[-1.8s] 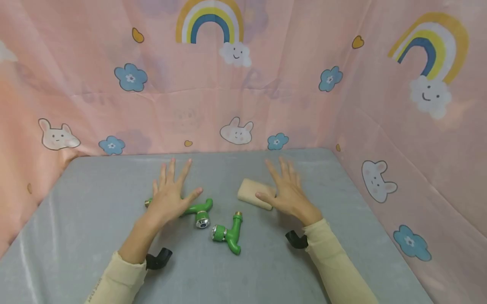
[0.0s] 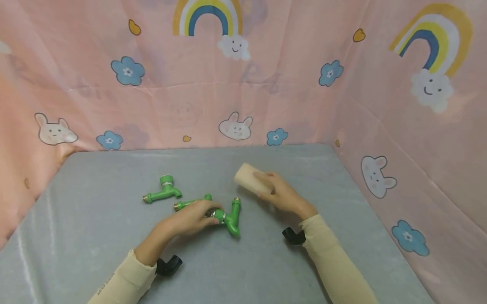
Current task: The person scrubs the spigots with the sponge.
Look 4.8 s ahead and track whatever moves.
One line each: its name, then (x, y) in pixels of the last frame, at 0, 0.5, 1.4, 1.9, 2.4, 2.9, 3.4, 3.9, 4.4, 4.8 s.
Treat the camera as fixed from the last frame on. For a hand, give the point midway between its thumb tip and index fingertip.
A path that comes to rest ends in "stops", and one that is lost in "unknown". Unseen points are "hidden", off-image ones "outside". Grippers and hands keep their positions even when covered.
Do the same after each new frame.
beige sponge: (253, 181) (237, 178) (239, 173) (243, 170) (252, 170) (237, 176) (245, 169) (247, 169) (233, 175) (250, 167)
green spigot: (230, 219) (224, 195) (218, 192) (216, 191) (217, 190) (216, 193) (222, 186) (223, 187) (208, 171) (213, 173)
left hand: (229, 216) (224, 192) (222, 188) (222, 187) (224, 187) (221, 184) (219, 186) (220, 186) (215, 179) (217, 181)
right hand: (263, 183) (248, 184) (248, 178) (252, 175) (260, 174) (247, 180) (255, 174) (256, 174) (244, 181) (258, 172)

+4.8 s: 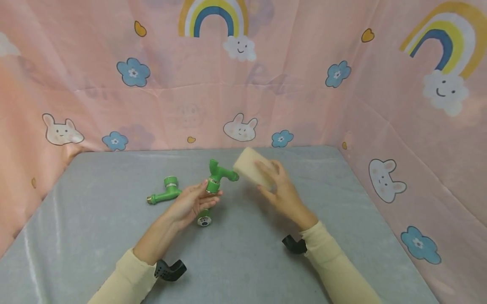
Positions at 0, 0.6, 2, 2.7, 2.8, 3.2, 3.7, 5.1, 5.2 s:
beige sponge: (255, 169) (248, 170) (242, 175) (245, 176) (248, 176) (245, 172) (249, 172) (234, 182) (241, 179)
green spigot: (218, 175) (221, 182) (213, 189) (214, 187) (214, 187) (215, 187) (218, 190) (209, 191) (214, 188)
right hand: (262, 174) (258, 177) (252, 181) (254, 181) (257, 180) (256, 179) (258, 179) (247, 189) (252, 186)

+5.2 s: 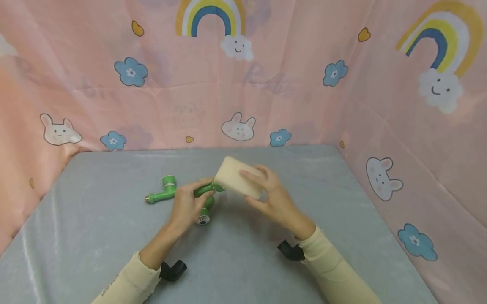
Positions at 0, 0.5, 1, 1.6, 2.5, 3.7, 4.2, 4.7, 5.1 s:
beige sponge: (239, 177) (240, 177) (254, 177) (256, 173) (240, 186) (260, 170) (237, 182) (258, 171) (265, 168)
green spigot: (212, 187) (215, 187) (215, 185) (213, 179) (208, 181) (219, 188) (211, 188) (215, 186) (222, 193)
left hand: (222, 185) (222, 184) (222, 186) (216, 179) (211, 178) (227, 190) (224, 190) (222, 191) (227, 197)
right hand: (249, 185) (252, 182) (263, 179) (265, 176) (252, 189) (269, 173) (249, 187) (268, 176) (274, 173)

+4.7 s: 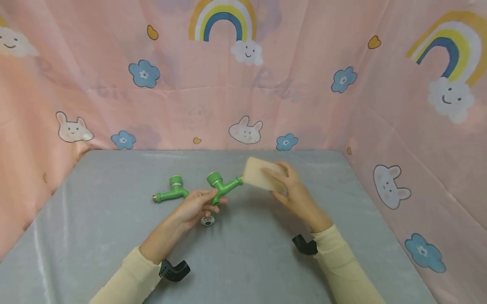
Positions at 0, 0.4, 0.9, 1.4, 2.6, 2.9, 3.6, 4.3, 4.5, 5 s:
beige sponge: (265, 174) (271, 171) (255, 181) (260, 181) (254, 183) (270, 179) (261, 172) (262, 173) (246, 183) (261, 178)
green spigot: (221, 187) (227, 195) (230, 199) (225, 193) (225, 187) (225, 188) (225, 189) (223, 190) (225, 195) (225, 194)
left hand: (228, 193) (233, 199) (236, 203) (231, 198) (231, 191) (228, 190) (228, 190) (229, 193) stops
right hand: (274, 180) (280, 176) (265, 187) (272, 185) (267, 188) (279, 182) (269, 180) (271, 179) (259, 187) (272, 182)

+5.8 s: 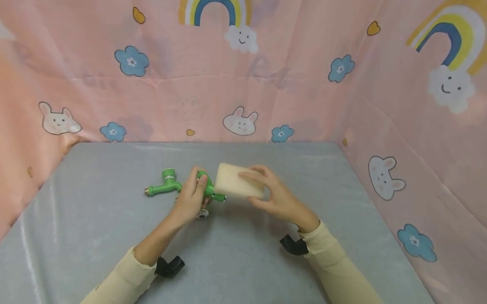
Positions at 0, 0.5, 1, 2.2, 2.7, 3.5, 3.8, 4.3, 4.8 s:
beige sponge: (240, 182) (252, 174) (253, 179) (248, 176) (243, 180) (265, 174) stops
green spigot: (210, 189) (214, 188) (215, 183) (218, 190) (225, 199) (228, 193) (234, 200) (237, 211) (237, 205)
left hand: (217, 177) (222, 180) (228, 182) (230, 187) (227, 182) (224, 183) (229, 193) (234, 198) (230, 191)
right hand: (252, 185) (261, 180) (262, 184) (259, 182) (256, 185) (276, 178) stops

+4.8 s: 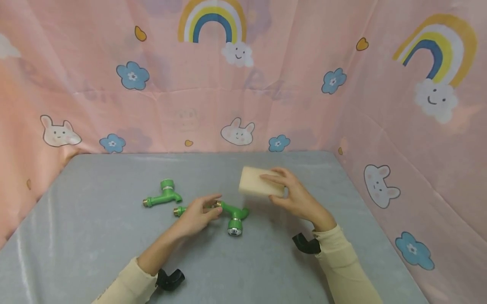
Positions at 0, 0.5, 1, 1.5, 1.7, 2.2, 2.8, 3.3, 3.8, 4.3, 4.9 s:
beige sponge: (262, 182) (259, 183) (256, 185) (253, 187) (253, 187) (251, 186) (229, 198) (250, 179) (249, 192) (242, 195) (236, 191)
green spigot: (181, 211) (181, 211) (181, 211) (195, 212) (195, 212) (204, 200) (201, 193) (213, 196) (210, 204) (210, 205) (211, 199)
left hand: (228, 201) (218, 193) (201, 195) (192, 211) (192, 212) (198, 198) (210, 192) (212, 189) (216, 192) (217, 194) (214, 190)
right hand: (272, 186) (270, 188) (266, 190) (263, 191) (263, 191) (262, 191) (240, 205) (258, 188) (258, 195) (252, 197) (249, 194)

